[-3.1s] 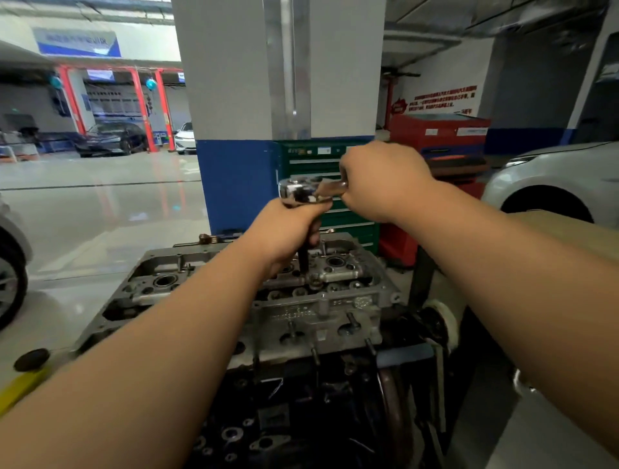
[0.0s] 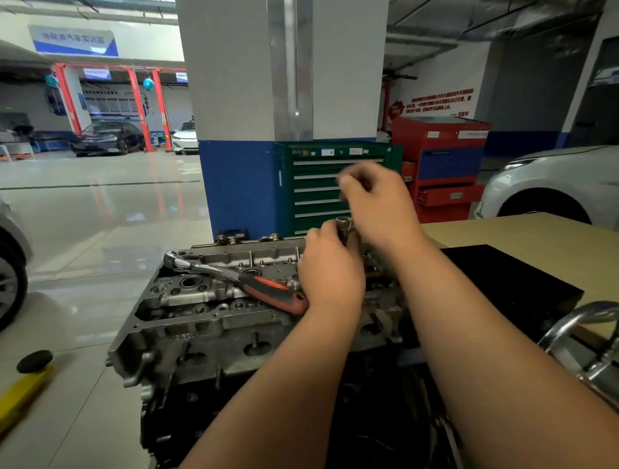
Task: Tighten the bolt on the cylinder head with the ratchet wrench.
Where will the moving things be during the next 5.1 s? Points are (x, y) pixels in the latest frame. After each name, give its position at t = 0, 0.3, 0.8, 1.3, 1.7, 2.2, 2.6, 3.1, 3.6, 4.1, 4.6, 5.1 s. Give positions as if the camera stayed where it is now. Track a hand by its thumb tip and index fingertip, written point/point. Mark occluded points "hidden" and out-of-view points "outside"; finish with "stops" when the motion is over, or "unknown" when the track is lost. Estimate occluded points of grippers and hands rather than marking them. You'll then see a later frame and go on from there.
long bit socket with chrome top: (344, 235) (342, 246) (345, 235) (342, 233) (345, 239) (347, 237) (347, 238) (345, 237) (343, 243) (341, 255) (340, 255) (341, 241)
left hand: (348, 229)/(339, 232) (354, 231)/(342, 239) (358, 228)/(336, 232) (358, 232)/(341, 232) (356, 233)/(341, 232) (355, 228)/(343, 231) (359, 232)/(344, 234) (354, 229)/(350, 226) (354, 229)/(350, 224) (353, 227)/(344, 226) (358, 232)/(340, 235) (376, 253)/(359, 217)
right hand: (341, 175)/(332, 181) (349, 238)/(336, 245) (326, 265)/(325, 258) (330, 267)/(320, 257) (332, 264)/(324, 253) (331, 263)/(328, 256) (326, 262)/(325, 253) (329, 260)/(330, 258) (329, 263)/(324, 255) (338, 250)/(331, 240) (347, 261)/(336, 250) (337, 267)/(334, 272)

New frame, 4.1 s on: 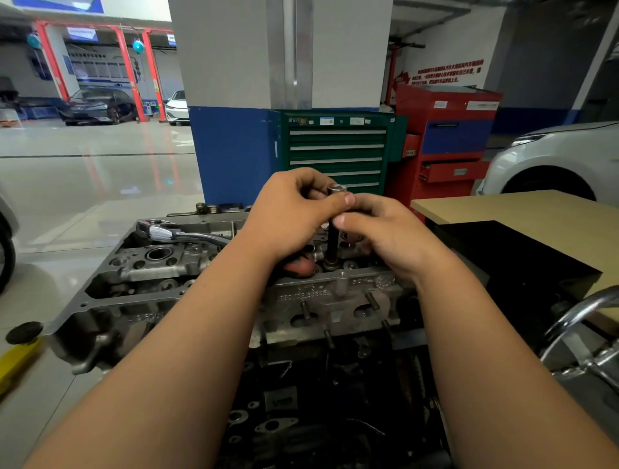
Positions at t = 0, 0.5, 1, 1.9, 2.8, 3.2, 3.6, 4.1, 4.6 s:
long bit socket with chrome top: (335, 224) (334, 225) (335, 208) (335, 205) (337, 209) (337, 215) (337, 211) (335, 216) (334, 208)
left hand: (350, 191)/(339, 190) (356, 198)/(334, 201) (377, 221)/(358, 179) (364, 202)/(336, 196) (350, 198)/(340, 179) (346, 195)/(349, 184) (349, 198)/(345, 194) (346, 195)/(343, 192) (352, 197)/(344, 199)
right hand: (332, 219)/(323, 207) (342, 232)/(329, 218) (330, 239)/(326, 244) (325, 240)/(326, 239) (323, 236)/(323, 236) (324, 236)/(321, 234) (320, 239)/(316, 231) (324, 236)/(321, 238) (323, 234)/(317, 232)

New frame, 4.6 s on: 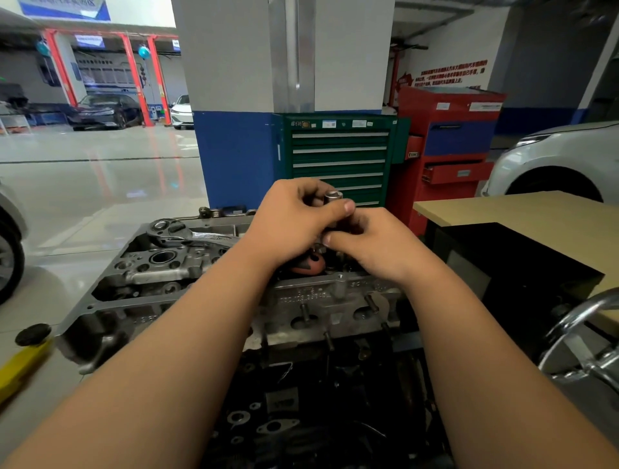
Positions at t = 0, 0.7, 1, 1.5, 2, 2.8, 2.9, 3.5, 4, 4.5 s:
long bit socket with chrome top: (333, 212) (344, 201) (356, 214) (343, 217) (329, 221) (329, 222) (330, 223) (333, 226) stops
left hand: (350, 201)/(342, 203) (363, 169)/(350, 187) (360, 184)/(355, 199) (369, 172)/(357, 193) (343, 230)/(312, 239) (345, 233)/(322, 244) (347, 237)/(326, 247) (344, 236)/(320, 252) (344, 236)/(322, 252) (340, 234)/(323, 247)
right hand: (322, 237)/(317, 236) (369, 206)/(356, 207) (370, 209)/(355, 205) (367, 206)/(351, 210) (323, 188)/(323, 189) (306, 179)/(339, 192) (333, 184)/(343, 197) (306, 197)/(333, 198) (310, 209)/(336, 205) (307, 207)/(325, 198)

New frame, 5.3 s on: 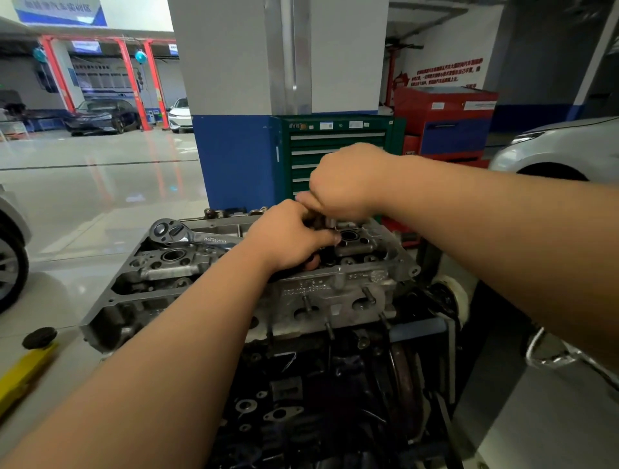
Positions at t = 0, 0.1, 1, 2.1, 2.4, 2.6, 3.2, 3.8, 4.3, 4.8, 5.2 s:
long bit socket with chrome top: (331, 225) (332, 225) (331, 225) (326, 223) (324, 223) (325, 221) (327, 217) (329, 212) (329, 218) (330, 224) (325, 229)
left hand: (339, 236)/(320, 244) (338, 235)/(317, 245) (339, 235)/(324, 241) (344, 236)/(326, 240) (339, 236)/(324, 240) (344, 236)/(329, 237) (344, 227)/(327, 241) (343, 218)/(326, 233) (339, 169)/(342, 189) (349, 194)/(352, 202) (337, 199)/(337, 199)
right hand: (294, 188)/(328, 195) (297, 198)/(329, 199) (300, 201)/(321, 196) (318, 192)/(321, 195) (308, 214)/(312, 199) (297, 186)/(333, 198) (299, 188)/(338, 201) (362, 154)/(356, 200) (373, 189)/(376, 219) (356, 199)/(370, 228) (359, 198)/(374, 227)

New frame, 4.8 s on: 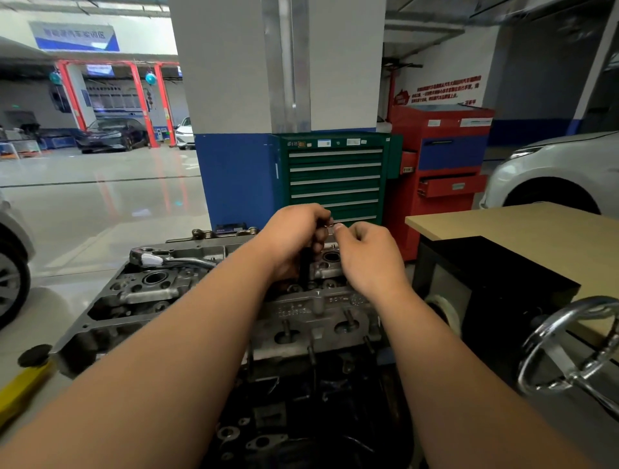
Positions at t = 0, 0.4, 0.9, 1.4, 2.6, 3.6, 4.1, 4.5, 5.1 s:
ratchet wrench with red and black handle: (207, 264) (207, 264) (207, 264) (207, 264) (207, 264) (207, 264) (207, 264) (207, 264) (186, 266)
long bit socket with chrome top: (309, 248) (305, 252) (307, 251) hidden (310, 264) (308, 245) (307, 236) (309, 240) (316, 247)
left hand: (329, 217)/(331, 226) (317, 222)/(316, 223) (316, 222)/(322, 218) (323, 192)/(325, 213) (338, 195)/(323, 221) (339, 207)/(329, 213) (333, 220)/(296, 229) (315, 257)/(292, 262) (278, 286)/(256, 289)
right hand: (336, 223)/(350, 252) (339, 221)/(353, 251) (337, 224)/(351, 254) (338, 228)/(346, 255) (349, 221)/(346, 248) (343, 234)/(339, 249) (339, 225)/(346, 254) (306, 240)/(302, 225) (294, 230)/(306, 238)

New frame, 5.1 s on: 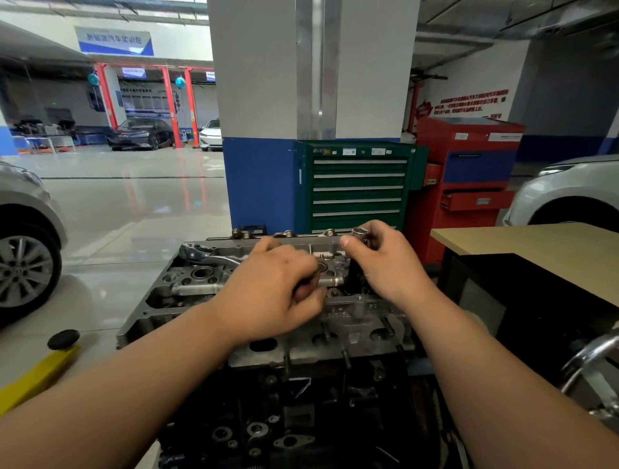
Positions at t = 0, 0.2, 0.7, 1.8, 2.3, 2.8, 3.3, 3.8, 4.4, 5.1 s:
ratchet wrench with red and black handle: (236, 263) (218, 271) (220, 285) stops
long bit socket with chrome top: (358, 253) (356, 256) (349, 232) (352, 235) (356, 233) (358, 269) (368, 235) (357, 230) (355, 232) (355, 274)
left hand: (326, 288)/(304, 289) (293, 327)/(272, 313) (362, 214)/(338, 219) (380, 217)/(374, 228) (380, 220)/(379, 231) (381, 229)/(380, 242) (383, 222)/(376, 227) (376, 217)/(376, 232) (372, 219)/(370, 234) (374, 230)/(373, 243)
right hand: (338, 235)/(348, 244) (340, 234)/(337, 248) (352, 241)/(341, 235) (380, 236)/(373, 226) (382, 237)/(373, 227) (386, 237)/(372, 229) (380, 235)/(374, 230) (383, 238)/(373, 229) stops

